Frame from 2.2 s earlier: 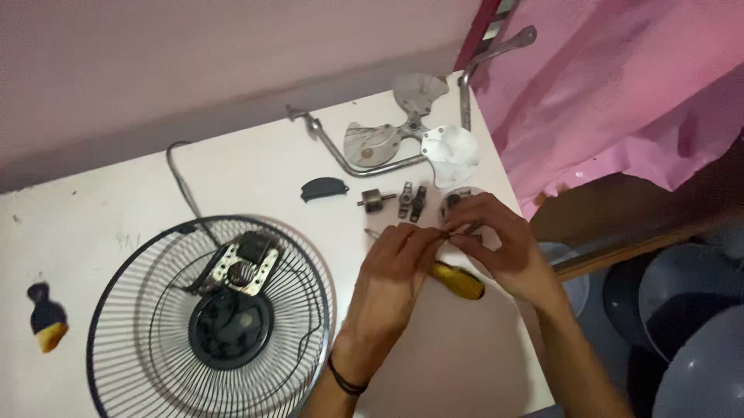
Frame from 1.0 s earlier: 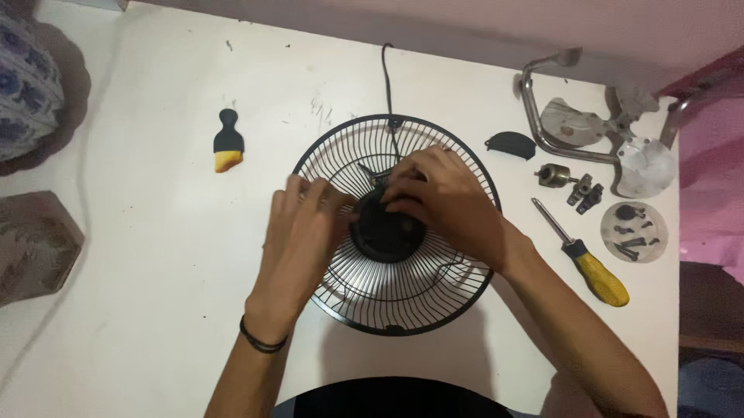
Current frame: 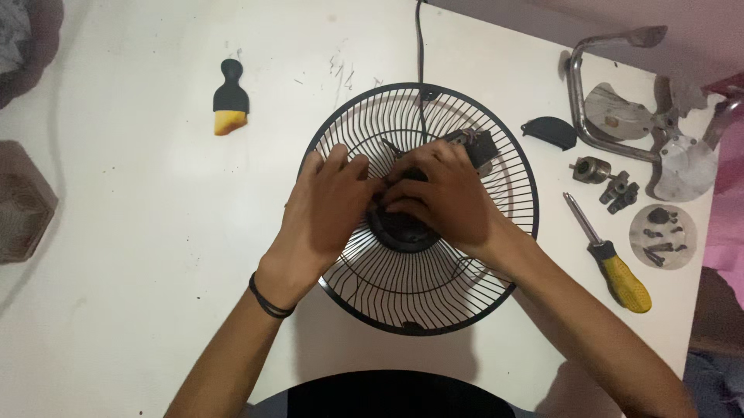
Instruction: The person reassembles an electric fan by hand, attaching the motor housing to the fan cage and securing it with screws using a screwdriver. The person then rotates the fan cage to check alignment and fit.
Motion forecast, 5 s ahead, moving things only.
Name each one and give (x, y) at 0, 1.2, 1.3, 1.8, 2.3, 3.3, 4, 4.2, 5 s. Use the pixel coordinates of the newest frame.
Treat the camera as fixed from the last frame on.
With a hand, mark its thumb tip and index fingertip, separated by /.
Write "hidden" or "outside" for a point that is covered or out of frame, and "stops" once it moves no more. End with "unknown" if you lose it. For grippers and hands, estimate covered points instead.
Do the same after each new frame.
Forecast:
left hand: (360, 197)/(374, 188) (360, 198)/(375, 190) (360, 195)/(378, 188) (369, 200)/(371, 195) (379, 202)/(374, 192) (367, 192)/(370, 193) (371, 199)/(359, 194) (380, 204)/(361, 192) (380, 203)/(365, 195)

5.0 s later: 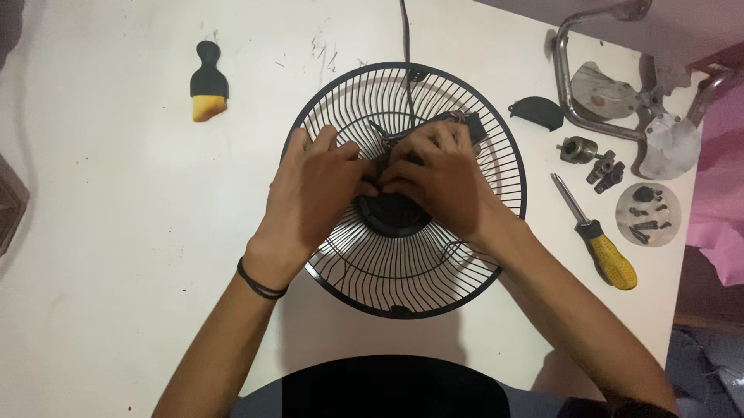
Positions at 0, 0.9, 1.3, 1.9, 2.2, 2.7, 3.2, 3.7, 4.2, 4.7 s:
small black clip with screw: hidden hidden (391, 163) (471, 152) (504, 142) (594, 138) (583, 163) (589, 170) (594, 174) (598, 179)
left hand: (369, 188)/(354, 179) (375, 202)/(350, 181) (388, 177)/(378, 174) (452, 157)/(469, 130) (482, 149)/(512, 125) (567, 163)/(588, 161) (582, 188)/(580, 162) (584, 184)/(582, 159) (582, 183)/(582, 155) (585, 195)/(592, 166)
right hand: (392, 189)/(393, 181) (386, 189)/(388, 178) (401, 168)/(400, 159) (468, 165)/(488, 144) (493, 159)/(504, 142) (586, 155)/(597, 123) (570, 162)/(585, 142) (571, 174)/(603, 157) (615, 173)/(618, 147) (571, 177)/(611, 157)

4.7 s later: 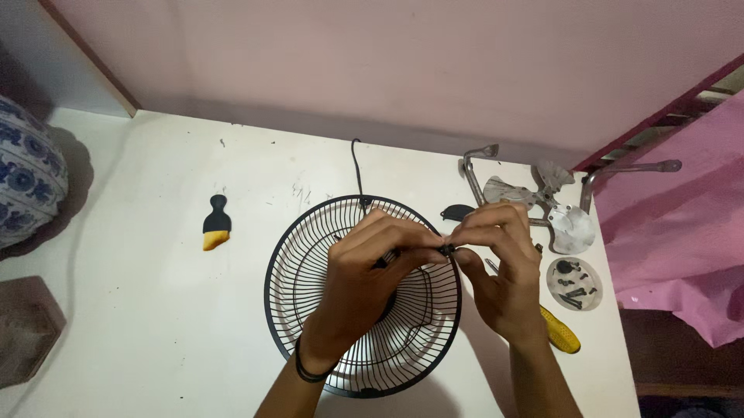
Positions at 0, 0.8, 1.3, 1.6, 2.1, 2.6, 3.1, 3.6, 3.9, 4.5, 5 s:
right hand: (444, 250)/(452, 237) (443, 254)/(453, 240) (441, 258)/(456, 238) (438, 261)/(456, 238) (436, 264)/(454, 241) (435, 264)/(451, 243) (435, 264)/(447, 241) (436, 259)/(449, 240) (431, 264)/(445, 242) (434, 265)/(453, 240) (435, 260)/(452, 241)

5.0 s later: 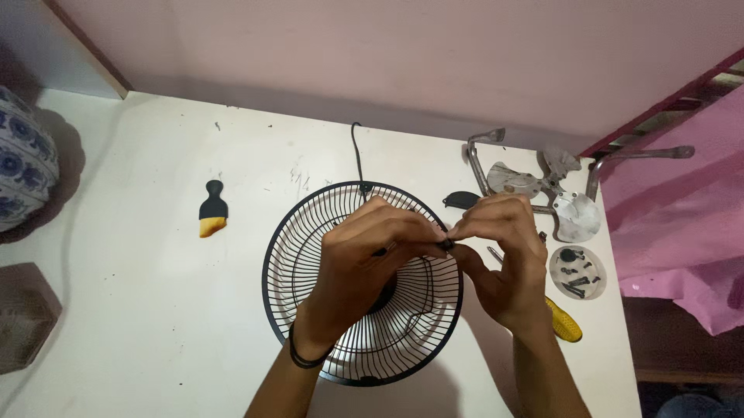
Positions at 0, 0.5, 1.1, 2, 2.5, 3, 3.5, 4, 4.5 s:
small black clip with screw: (448, 244) (445, 247) (388, 250) (341, 266) (339, 265) (336, 264) (333, 267) (330, 264) hidden
left hand: (435, 246)/(431, 233) (433, 249)/(432, 237) (369, 259)/(375, 235) (320, 265)/(329, 263) (316, 256)/(322, 256) (320, 266)/(325, 258) (328, 276)/(327, 265) (320, 279)/(325, 263) (325, 274)/(327, 254)
right hand: (440, 249)/(458, 229) (434, 252)/(448, 231) (402, 266)/(394, 244) (352, 273)/(356, 258) (350, 278)/(352, 262) (353, 277)/(352, 264) (347, 277)/(347, 269) (355, 275)/(345, 265) (360, 275)/(345, 266)

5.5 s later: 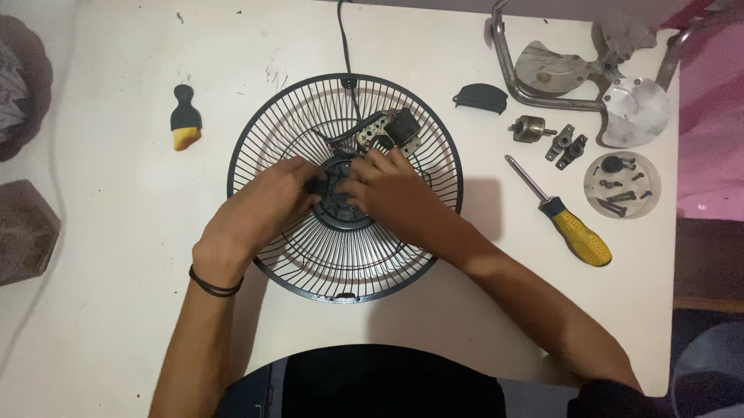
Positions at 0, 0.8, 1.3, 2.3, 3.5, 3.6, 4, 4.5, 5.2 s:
yellow-handled screwdriver: (560, 215) (560, 215) (560, 215) (596, 234) (610, 225) (569, 214) (366, 157) (311, 141) (315, 145)
left hand: (318, 200)/(321, 176) (324, 203)/(326, 177) (338, 204)/(335, 179) (558, 235)/(597, 210) (572, 257)/(590, 205) (531, 250)/(546, 196) (297, 209)/(295, 170) (302, 204)/(306, 171) (305, 202)/(309, 172)
right hand: (353, 206)/(344, 190) (379, 207)/(387, 195) (546, 228)/(546, 212) (598, 270)/(630, 244) (660, 248)/(708, 190) (619, 231)/(659, 171) (380, 174)/(379, 102) (311, 160)/(295, 99) (316, 158)/(304, 98)

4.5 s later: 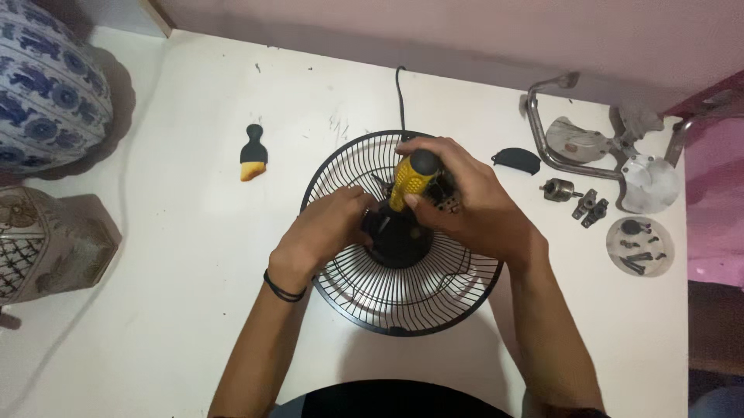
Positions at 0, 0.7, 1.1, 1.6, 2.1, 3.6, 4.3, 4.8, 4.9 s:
yellow-handled screwdriver: (405, 187) (401, 186) (401, 189) (401, 189) (403, 191) (394, 197) (388, 202) (392, 205) (393, 207)
right hand: (407, 202)/(403, 152) (406, 201)/(407, 152) (402, 209)/(403, 154) (404, 208)/(405, 154) (403, 207)/(402, 154) (401, 221)/(386, 169) (390, 225)/(375, 178) (399, 227)/(390, 187) (397, 228)/(387, 189)

